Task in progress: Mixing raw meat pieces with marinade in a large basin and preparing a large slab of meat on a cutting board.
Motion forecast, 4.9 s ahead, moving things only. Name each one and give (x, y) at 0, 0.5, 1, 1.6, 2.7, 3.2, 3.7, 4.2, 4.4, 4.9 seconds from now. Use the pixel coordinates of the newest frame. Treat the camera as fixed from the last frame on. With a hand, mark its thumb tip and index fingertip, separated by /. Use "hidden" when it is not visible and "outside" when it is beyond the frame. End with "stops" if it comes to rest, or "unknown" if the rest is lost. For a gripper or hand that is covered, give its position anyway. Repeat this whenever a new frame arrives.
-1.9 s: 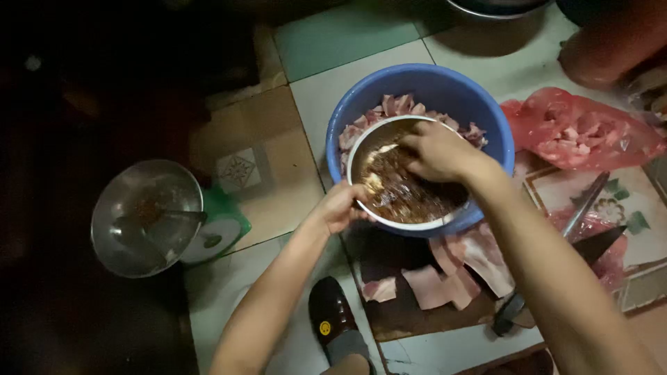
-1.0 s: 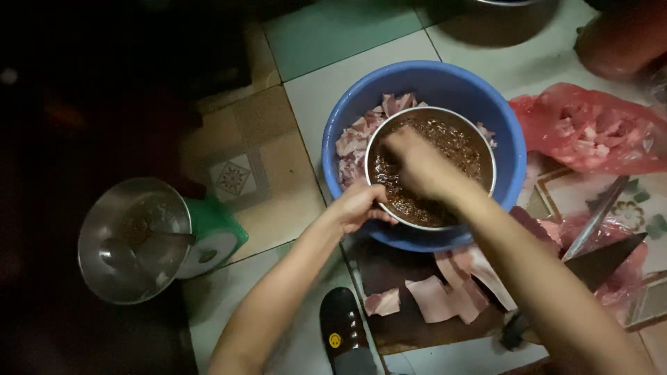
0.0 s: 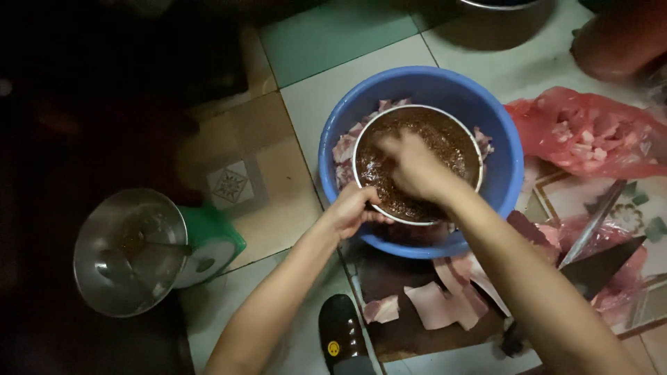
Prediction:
steel marinade bowl: (417, 165) (414, 172) (409, 177) (414, 183) (413, 187) (426, 199) (417, 203) (416, 187) (419, 195) (413, 199)
left hand: (378, 199)/(388, 194) (370, 202)/(381, 199) (370, 201)/(380, 200) (377, 216)/(388, 212) (388, 222)/(398, 211) (386, 237)/(396, 226) (372, 237)/(385, 223) (384, 233)/(397, 227) (384, 237)/(398, 233) (386, 240)/(398, 231)
right hand: (405, 168)/(378, 141) (384, 206)/(374, 187) (414, 188)/(415, 155) (380, 212)/(372, 190) (429, 218)/(410, 188) (412, 241)/(394, 227) (408, 180)/(400, 160) (428, 174)/(417, 159) (396, 196)/(381, 168) (430, 183)/(411, 162)

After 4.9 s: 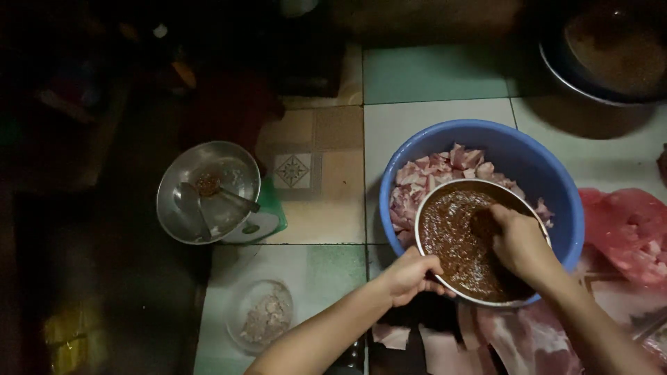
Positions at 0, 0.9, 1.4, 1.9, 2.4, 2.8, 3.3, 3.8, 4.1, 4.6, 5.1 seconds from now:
steel marinade bowl: (483, 242) (471, 239) (481, 239) (461, 228) (414, 191) (418, 193) (382, 167) (408, 182) (447, 205) (452, 197) (469, 171)
heap of chopped raw meat: (422, 182) (422, 182) (422, 182) (422, 182) (422, 182) (490, 232) (492, 216) (489, 216) (527, 195) stops
left hand: (440, 268)/(454, 266) (428, 261)/(441, 257) (439, 268)/(452, 266) (424, 256)/(436, 258) (389, 227)/(399, 230) (387, 226)/(398, 225) (354, 205)/(365, 202) (377, 215)/(385, 217) (409, 229)/(416, 231) (410, 221)/(421, 223) (418, 192)/(425, 154)
right hand: (501, 235)/(489, 209) (474, 248)/(484, 218) (513, 237)/(493, 212) (503, 252)/(490, 227) (522, 237)/(528, 210) (490, 241)/(489, 221) (436, 228)/(416, 206) (495, 242)/(505, 213) (461, 181)/(453, 160) (465, 189)/(452, 171) (482, 181)/(488, 165)

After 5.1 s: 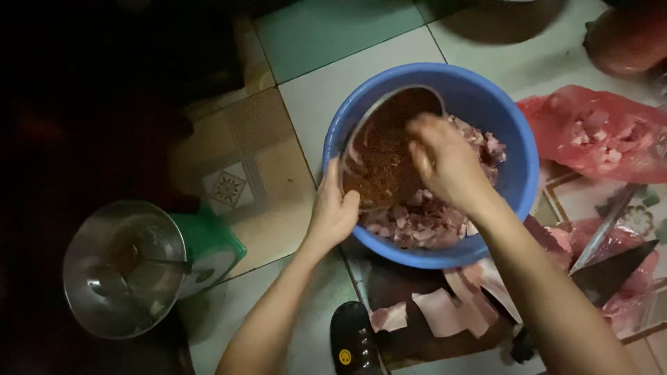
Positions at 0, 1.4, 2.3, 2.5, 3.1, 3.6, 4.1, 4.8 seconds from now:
steel marinade bowl: (392, 148) (414, 155) (368, 121) (349, 124) (326, 129) (374, 123) (393, 128) (416, 125)
heap of chopped raw meat: (427, 211) (441, 210) (410, 187) (412, 182) (399, 184) (428, 189) (423, 195) (440, 202)
left hand: (348, 190)/(339, 147) (380, 191)/(364, 140) (328, 169)/(314, 127) (314, 171)/(300, 134) (302, 173)/(290, 142) (344, 161)/(338, 125) (365, 168)/(360, 126) (382, 170)/(380, 119)
right hand: (408, 154)/(408, 133) (420, 125)/(428, 103) (442, 135)/(442, 125) (396, 190)/(397, 185) (417, 160)/(404, 126) (443, 183)/(446, 169) (418, 119)/(425, 109) (397, 131)/(406, 96)

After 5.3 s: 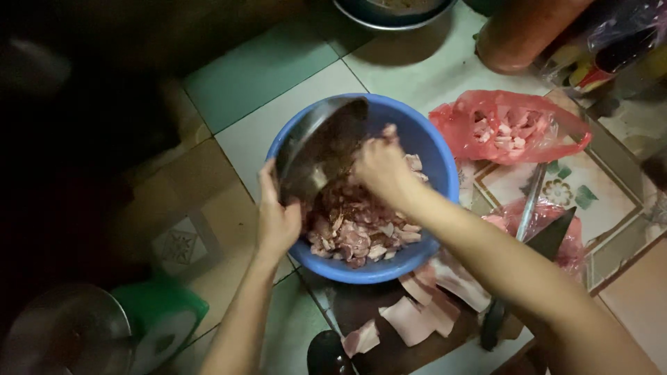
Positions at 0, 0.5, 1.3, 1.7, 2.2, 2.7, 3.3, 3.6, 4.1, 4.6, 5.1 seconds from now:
steel marinade bowl: (321, 148) (358, 136) (335, 142) (343, 163) (46, 336) (60, 359) (59, 342) stops
blue plastic basin: (362, 189) (362, 189) (362, 189) (362, 189) (368, 187) (373, 180) (353, 216) stops
heap of chopped raw meat: (363, 210) (366, 213) (372, 231) (372, 231) (358, 197) (365, 194) (342, 225) (358, 221) (350, 219) (348, 214) (351, 223)
left hand: (292, 199)/(274, 156) (325, 190)/(315, 149) (308, 200)/(316, 186) (300, 226)/(282, 201) outside outside (332, 233)/(283, 211) (355, 232)/(344, 215) (337, 216)/(305, 186) (342, 223)/(343, 208) (349, 188)/(334, 158)
right hand: (362, 175)/(375, 163) (355, 168)/(355, 153) (336, 198)/(310, 182) (374, 212)/(368, 197) (389, 249)/(387, 241) (390, 256)/(392, 258) (369, 210)/(376, 199) (347, 222)/(348, 214) (373, 195)/(374, 187) (360, 219)/(353, 198) (347, 184)/(340, 170)

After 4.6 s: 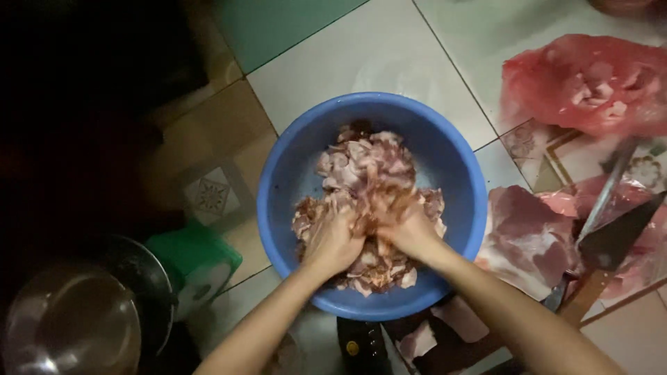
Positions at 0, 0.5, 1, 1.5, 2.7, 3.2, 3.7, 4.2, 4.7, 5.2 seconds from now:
heap of chopped raw meat: (368, 208) (373, 214) (373, 216) (368, 202) (365, 205) (368, 205) (363, 204) stops
left hand: (358, 227)/(361, 204) (372, 172)/(356, 131) (357, 251)/(375, 215) (368, 247)/(335, 194) (373, 229)/(367, 221) (341, 180)/(323, 194) (369, 242)/(364, 222) (342, 219)/(303, 218) (356, 205)/(353, 196) (386, 258)/(349, 231)
right hand: (381, 217)/(375, 190) (370, 171)/(362, 147) (421, 248)/(382, 223) (406, 239)/(381, 213) (370, 200)/(374, 184) (366, 153)/(370, 147) (372, 225)/(369, 203) (390, 162)/(414, 136) (370, 198)/(369, 176) (376, 225)/(389, 211)

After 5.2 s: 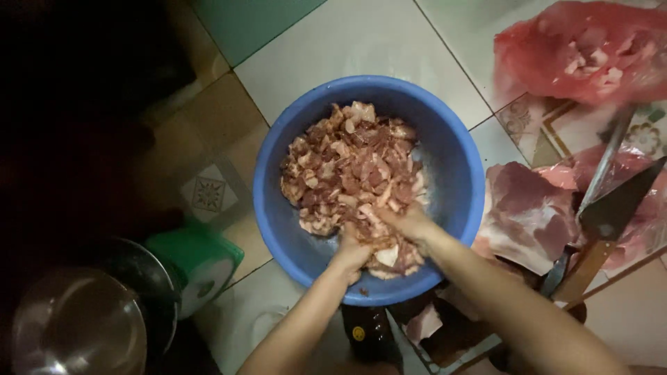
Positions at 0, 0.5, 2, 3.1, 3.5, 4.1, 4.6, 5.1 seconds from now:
heap of chopped raw meat: (357, 187) (356, 170) (352, 183) (347, 185) (351, 185) (352, 195) (367, 195) (363, 194)
left hand: (386, 244)/(348, 219) (329, 173)/(312, 164) (381, 244)/(381, 235) (344, 252)/(334, 248) (340, 171)/(299, 133) (343, 203)/(305, 167) (335, 179)/(321, 155) (337, 187)/(305, 171)
right hand: (374, 212)/(387, 197) (350, 149)/(364, 128) (377, 222)/(370, 214) (370, 232)/(393, 240) (341, 133)/(356, 107) (382, 202)/(370, 168) (332, 187)/(331, 154) (361, 150)/(374, 107)

